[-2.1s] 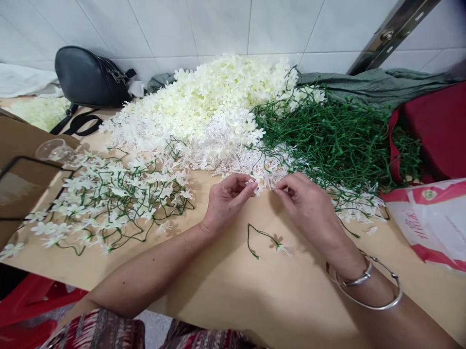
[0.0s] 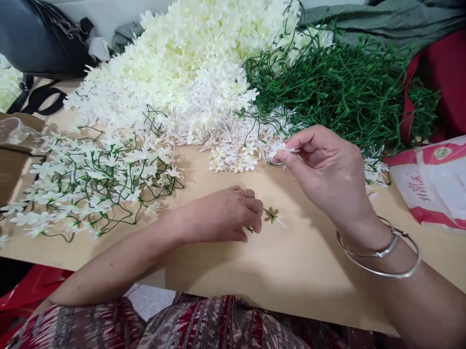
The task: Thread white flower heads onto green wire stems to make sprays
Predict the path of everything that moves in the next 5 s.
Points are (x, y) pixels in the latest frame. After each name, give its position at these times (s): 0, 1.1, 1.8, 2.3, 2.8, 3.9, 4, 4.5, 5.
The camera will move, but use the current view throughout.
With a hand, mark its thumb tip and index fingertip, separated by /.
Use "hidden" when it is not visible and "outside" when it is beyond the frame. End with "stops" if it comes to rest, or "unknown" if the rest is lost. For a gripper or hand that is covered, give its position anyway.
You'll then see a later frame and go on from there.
white flower head: (277, 150) (276, 198) (270, 198) (275, 193) (270, 195) hidden hidden hidden hidden
left hand: (250, 237)/(254, 239) (277, 209)/(268, 194) (277, 207)/(259, 195) (278, 199)/(269, 197) (269, 198)/(264, 202) (201, 154)/(227, 172) (203, 161)/(226, 174) (256, 261)/(285, 257) (226, 306)/(271, 328)
right hand: (273, 154)/(286, 159) (272, 196)/(274, 203) (265, 199)/(268, 202) (270, 191)/(276, 195) (264, 198)/(268, 201) (274, 192)/(269, 189) (271, 195)/(268, 192) (281, 181)/(271, 177) (292, 176)/(277, 168)

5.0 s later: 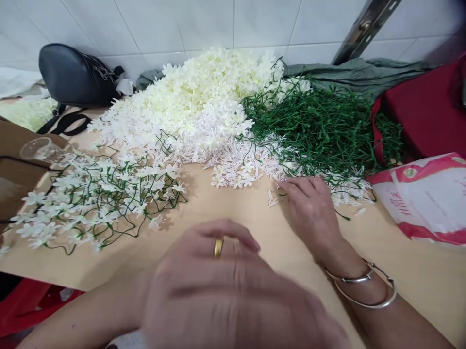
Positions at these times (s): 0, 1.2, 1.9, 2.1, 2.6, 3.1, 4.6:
green wire stem: hidden (251, 222) (258, 215) (274, 212) (263, 214) (252, 206) (243, 204)
left hand: (227, 319)/(270, 333) (239, 188)/(244, 179) (238, 171)/(237, 173) (232, 170)/(236, 169) (262, 195)/(261, 196) (260, 194)/(260, 197) (238, 174)/(237, 175)
right hand: (289, 192)/(275, 185) (254, 211)/(250, 217) (260, 204)/(255, 203) (269, 193)/(269, 196) (265, 199)/(263, 201) (263, 175)/(260, 183) (266, 178)/(269, 176)

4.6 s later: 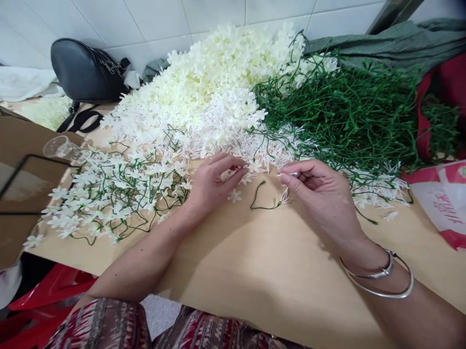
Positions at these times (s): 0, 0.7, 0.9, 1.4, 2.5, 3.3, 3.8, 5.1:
white flower head: hidden (228, 155) (235, 162) (267, 182) (250, 173) (269, 179) (273, 183) (287, 180)
left hand: (247, 171)/(247, 172) (238, 157)/(230, 154) (245, 160)/(237, 160) (269, 183)/(269, 179) (251, 172)/(250, 179) (270, 184)/(265, 186) (265, 190)/(271, 193) (266, 180)/(263, 181)
right hand: (280, 176)/(282, 174) (266, 196)/(268, 197) (286, 177)/(289, 174) (275, 184)/(270, 186) (285, 172)/(289, 174) (271, 183)/(271, 187) (273, 184)/(279, 176) (282, 177)/(284, 176)

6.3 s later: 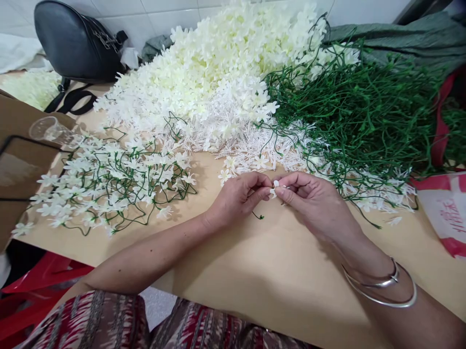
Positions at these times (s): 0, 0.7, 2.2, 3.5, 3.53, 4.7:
green wire stem: (256, 211) (258, 209) (251, 230) stops
white flower head: (274, 189) (281, 188) (280, 218) stops
white flower head: hidden hidden (261, 162) (285, 174) (285, 175) (301, 166)
left hand: (273, 190)/(270, 193) (281, 192)/(273, 192) (259, 163)/(261, 156) (290, 179)/(282, 176) (291, 179)/(282, 177) (298, 207)/(291, 200)
right hand: (270, 188)/(276, 191) (277, 189)/(283, 186) (289, 186)/(288, 193) (279, 177)/(289, 191) (280, 177)/(288, 190) (302, 166)/(304, 171)

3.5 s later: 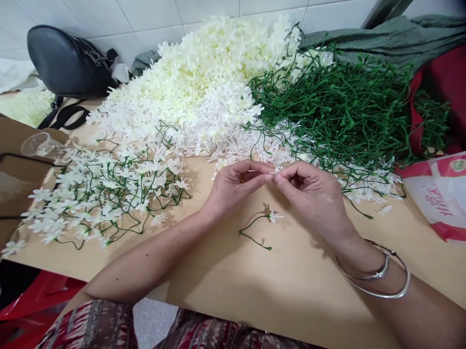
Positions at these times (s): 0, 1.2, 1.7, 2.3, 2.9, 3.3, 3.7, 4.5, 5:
green wire stem: (246, 231) (246, 231) (277, 250) (246, 207) (244, 212) (244, 218) (245, 220) (249, 221) (246, 217)
white flower head: (274, 216) (274, 216) (298, 280) (269, 218) (272, 211) (273, 222) (278, 223) (273, 230) (261, 231)
white flower head: (274, 174) (289, 164) (299, 158) (272, 188) (270, 189) (262, 196) (263, 197) (260, 198) (256, 198)
left hand: (278, 177)/(271, 176) (286, 203)/(280, 197) (280, 239)/(275, 240) (246, 186)/(244, 191) (252, 190)/(252, 193) (254, 195)/(253, 197) (255, 198)/(256, 199) (258, 198)/(254, 203) (256, 196)/(252, 204)
right hand: (269, 176)/(279, 188) (290, 164)/(292, 169) (297, 158)/(300, 158) (267, 184)/(268, 188) (265, 187)/(266, 189) (258, 194)/(262, 195) (257, 195)/(261, 197) (252, 197)/(259, 201) (249, 194)/(257, 201)

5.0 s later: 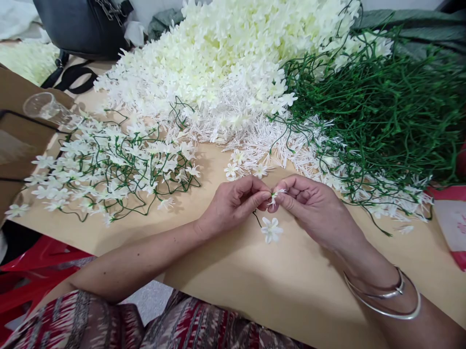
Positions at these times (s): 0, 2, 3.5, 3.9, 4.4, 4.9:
white flower head: hidden hidden (275, 203) (276, 196) (277, 183) (277, 181)
white plastic stamen: hidden hidden (294, 169) (298, 171) (303, 172) (293, 189)
left hand: (276, 195)/(266, 201) (203, 167)/(206, 147) (290, 217)/(285, 189) (280, 199)/(274, 198) (282, 180)/(277, 173) (276, 178)/(277, 177)
right hand: (269, 192)/(273, 200) (284, 189)/(278, 186) (301, 174)/(292, 174) (304, 173)/(292, 170) (302, 173)/(305, 172) (283, 189)/(291, 188)

